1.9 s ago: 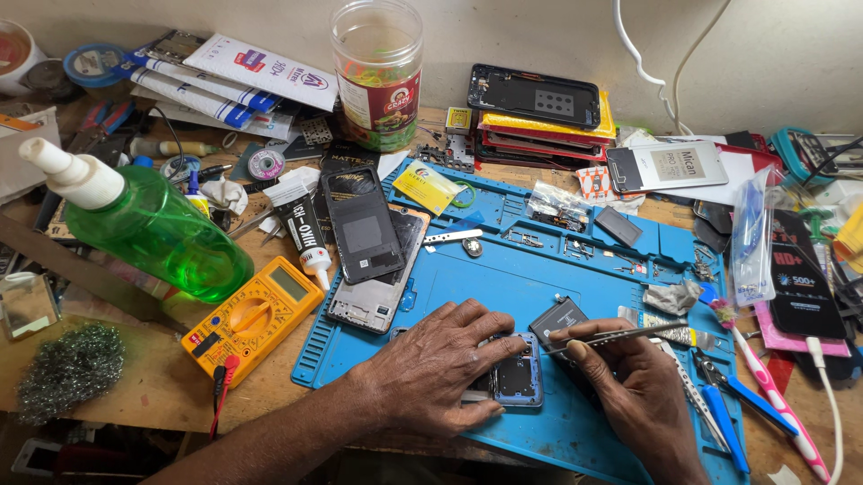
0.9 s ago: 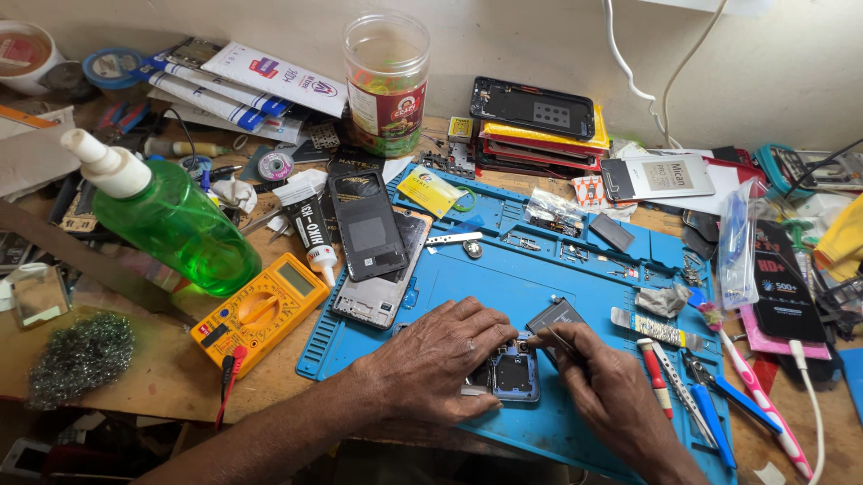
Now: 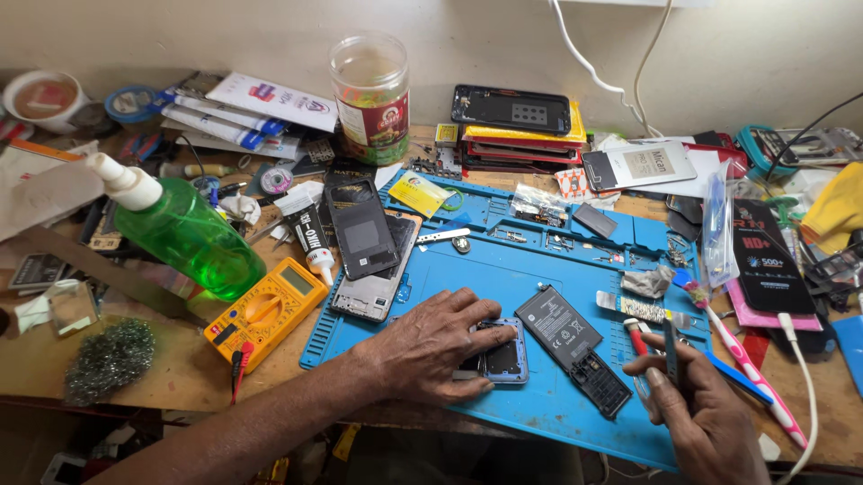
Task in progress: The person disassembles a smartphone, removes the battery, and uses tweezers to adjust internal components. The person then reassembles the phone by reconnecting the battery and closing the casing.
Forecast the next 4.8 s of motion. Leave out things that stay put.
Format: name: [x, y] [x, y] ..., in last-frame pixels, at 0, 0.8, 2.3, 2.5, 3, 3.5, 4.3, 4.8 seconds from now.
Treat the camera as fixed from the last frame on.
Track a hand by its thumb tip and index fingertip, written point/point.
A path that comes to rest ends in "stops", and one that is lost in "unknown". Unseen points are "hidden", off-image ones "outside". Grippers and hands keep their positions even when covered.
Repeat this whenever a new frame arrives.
opened smartphone body: [475, 360] [458, 369] [488, 349] [488, 354] [486, 344] [487, 334] [501, 364] [501, 369]
black plastic motherboard cover: [600, 385] [600, 385] [600, 385] [600, 385] [598, 386] [602, 375] [470, 316] [481, 323]
blue phone midframe: [504, 354] [507, 368] [493, 295] [496, 301] [486, 289] [470, 283] [477, 315] [476, 322]
left hand: [485, 391]/[510, 334] [506, 342]/[511, 326] [460, 302]/[472, 291] [465, 309]/[475, 295] [454, 302]/[460, 287] [444, 306]/[446, 273] [463, 314]/[483, 290] [461, 314]/[486, 292]
right hand: [656, 376]/[646, 343] [594, 415]/[621, 361] [561, 369]/[574, 334] [546, 365]/[558, 328] [585, 388]/[609, 338] [607, 375]/[608, 358] [498, 329]/[479, 294] [506, 339]/[489, 300]

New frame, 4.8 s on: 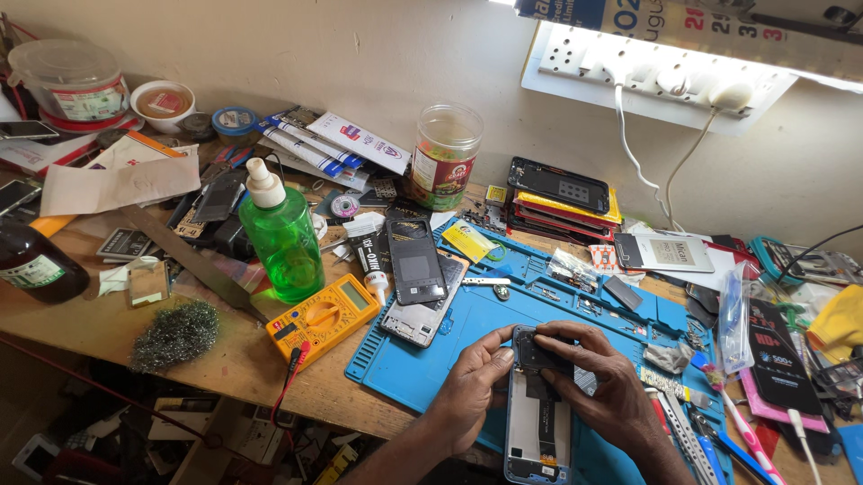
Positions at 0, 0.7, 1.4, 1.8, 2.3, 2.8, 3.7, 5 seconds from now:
opened smartphone body: [539, 407] [538, 407] [537, 405] [536, 405] [536, 406] [534, 409] [530, 422] [527, 421]
black plastic motherboard cover: [539, 354] [541, 354] [538, 352] [534, 353] [534, 352] [534, 355] [547, 371] [556, 379]
blue phone midframe: [519, 358] [519, 360] [518, 359] [519, 360] [519, 356] [519, 359] [520, 375] [510, 377]
left hand: [510, 348]/[530, 333] [511, 349]/[531, 333] [512, 350]/[531, 333] [512, 349]/[531, 333] [511, 348]/[532, 333] [510, 349]/[531, 334] [518, 358]/[531, 344] [535, 344]/[536, 347]
right hand: [545, 380]/[535, 341] [544, 379]/[542, 341] [549, 378]/[546, 337] [544, 382]/[537, 342] [545, 378]/[538, 340] [544, 383]/[535, 346] [545, 398]/[562, 354] [570, 366]/[558, 366]

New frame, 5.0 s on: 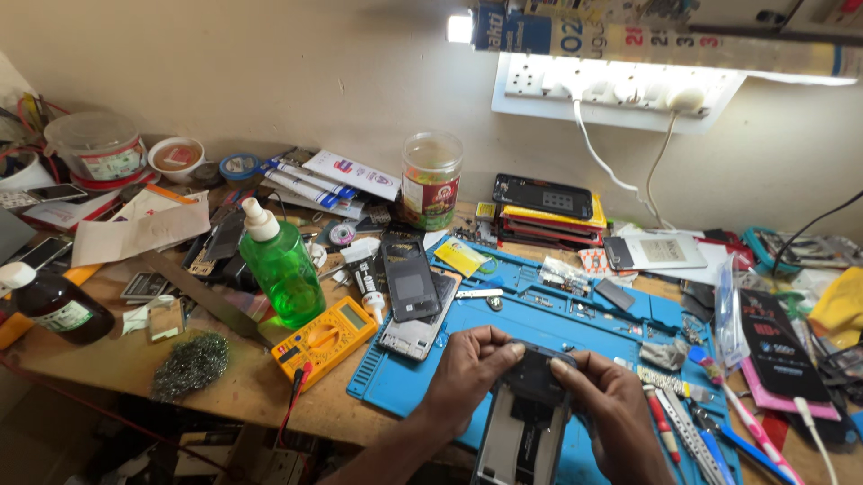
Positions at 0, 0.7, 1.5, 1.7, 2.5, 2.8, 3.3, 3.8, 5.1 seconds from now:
opened smartphone body: [523, 424] [522, 431] [523, 430] [523, 426] [538, 397] [538, 391] [525, 397] [511, 402] [498, 365]
black plastic motherboard cover: [535, 376] [533, 380] [531, 378] [533, 375] [543, 391] [543, 386] [533, 339] [525, 348] [615, 419]
blue phone midframe: [504, 383] [502, 388] [503, 386] [504, 383] [550, 374] [550, 369] [510, 341] [507, 340] [506, 328]
left hand: [522, 348]/[525, 351] [517, 352]/[518, 360] [512, 348]/[519, 360] [511, 348]/[520, 360] [527, 378]/[524, 365] [526, 372]/[523, 360] [487, 343]/[549, 357] [480, 350]/[538, 371] [500, 342]/[480, 298]
right hand: [561, 368]/[552, 369] [551, 371]/[550, 379] [553, 372]/[551, 380] [554, 367]/[547, 374] [573, 397]/[578, 377] [572, 390]/[577, 372] [550, 338]/[550, 316] [524, 371]/[523, 339] [523, 428]/[526, 387]

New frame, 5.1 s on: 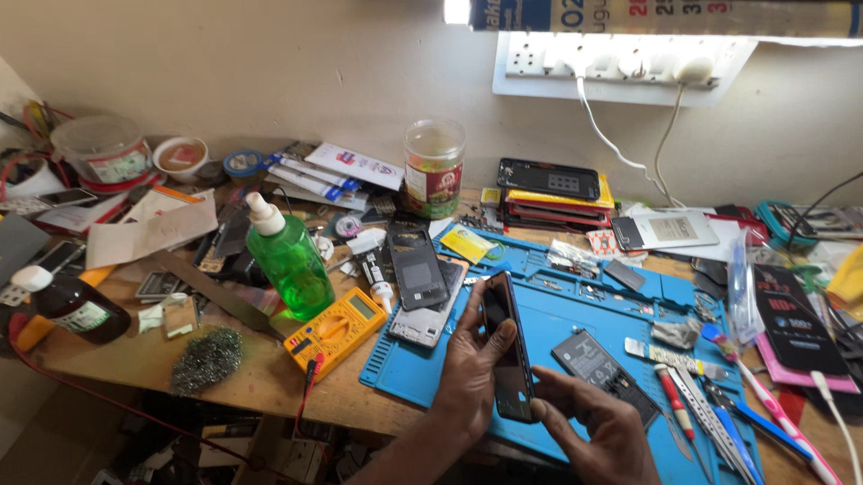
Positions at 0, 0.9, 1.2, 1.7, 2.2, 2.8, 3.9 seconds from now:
opened smartphone body: [508, 348] [520, 357] [522, 357] [529, 362] [537, 367] [536, 346] [568, 366]
blue phone midframe: [515, 310] [536, 313] [539, 313] [551, 318] [563, 322] [563, 307] [594, 360]
left hand: [509, 325]/[488, 281] [532, 348]/[492, 286] [540, 360]/[497, 288] [558, 370]/[506, 290] [569, 380]/[519, 288] [548, 362]/[527, 271] [551, 396]/[601, 320]
right hand: [537, 409]/[538, 368] [542, 347]/[551, 305] [546, 342]/[548, 298] [550, 328]/[558, 284] [567, 315]/[565, 288] [595, 310]/[596, 277] [599, 396]/[606, 323]

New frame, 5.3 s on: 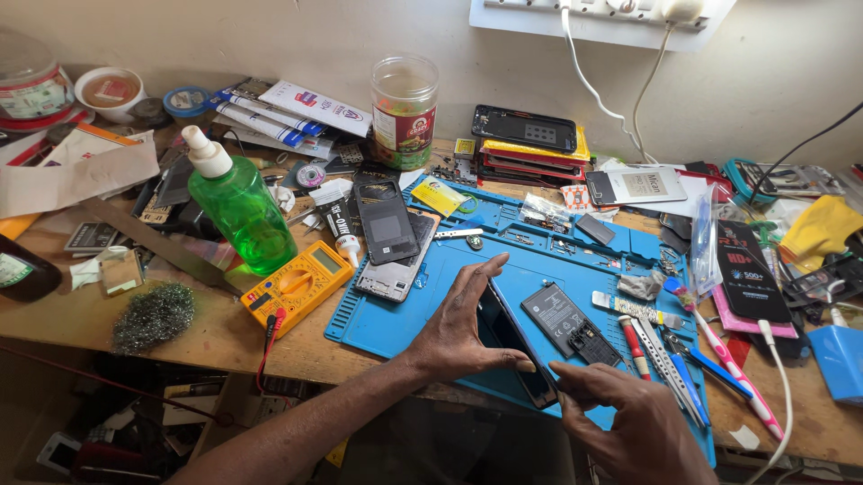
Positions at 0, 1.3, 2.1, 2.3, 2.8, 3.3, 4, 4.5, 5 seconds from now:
opened smartphone body: [512, 344] [506, 348] [485, 329] [504, 323] [533, 334] [519, 282] [510, 283] [514, 283] [516, 278]
blue phone midframe: [519, 334] [521, 333] [620, 309] [603, 250] stops
left hand: [527, 375]/[505, 256] [516, 337]/[495, 257] [451, 303]/[446, 258] [461, 305]/[449, 256] [472, 303]/[482, 286] [498, 225]/[504, 234] [481, 220]/[493, 239] [478, 218]/[491, 241] [492, 224]/[505, 234]
right hand: [559, 401]/[552, 356] [537, 358]/[535, 326] [665, 322]/[677, 296] [568, 377]/[580, 333] [547, 270]/[550, 232] [529, 227]/[522, 212] [521, 240]/[514, 229] [522, 238]/[515, 230] [519, 240]/[522, 219]

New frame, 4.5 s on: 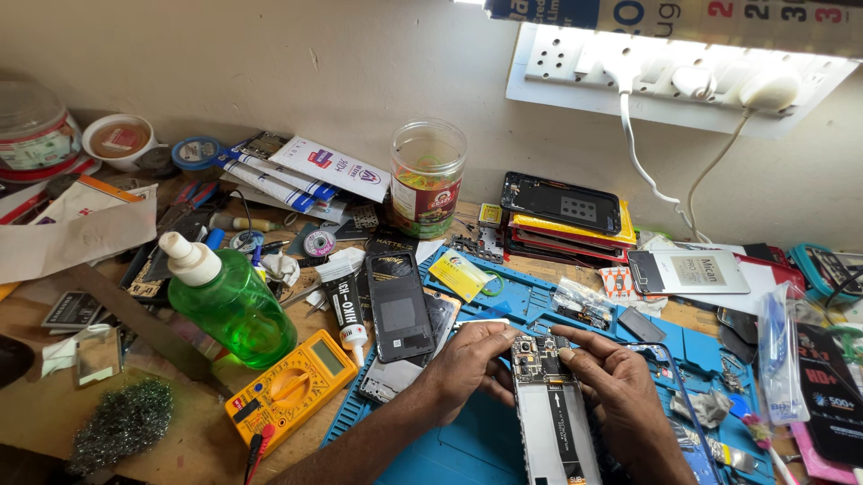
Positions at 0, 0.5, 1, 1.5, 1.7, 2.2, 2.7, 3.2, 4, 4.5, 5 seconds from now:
left hand: [513, 328]/[526, 354] [532, 354]/[548, 361] [537, 371]/[545, 370] [545, 384]/[554, 372] [548, 391]/[558, 376] [531, 348]/[549, 361] [526, 347]/[540, 363] [526, 345]/[541, 362] [534, 358]/[540, 363] [539, 370]/[540, 371] [526, 347]/[533, 350]
right hand: [565, 354]/[553, 335] [563, 364]/[565, 331] [562, 371]/[562, 351] [570, 378]/[575, 356] [573, 385]/[581, 362] [567, 364]/[560, 337] [564, 363]/[552, 347] [563, 366]/[555, 346] [562, 372]/[557, 352] [561, 378]/[558, 354] [543, 366]/[543, 344]

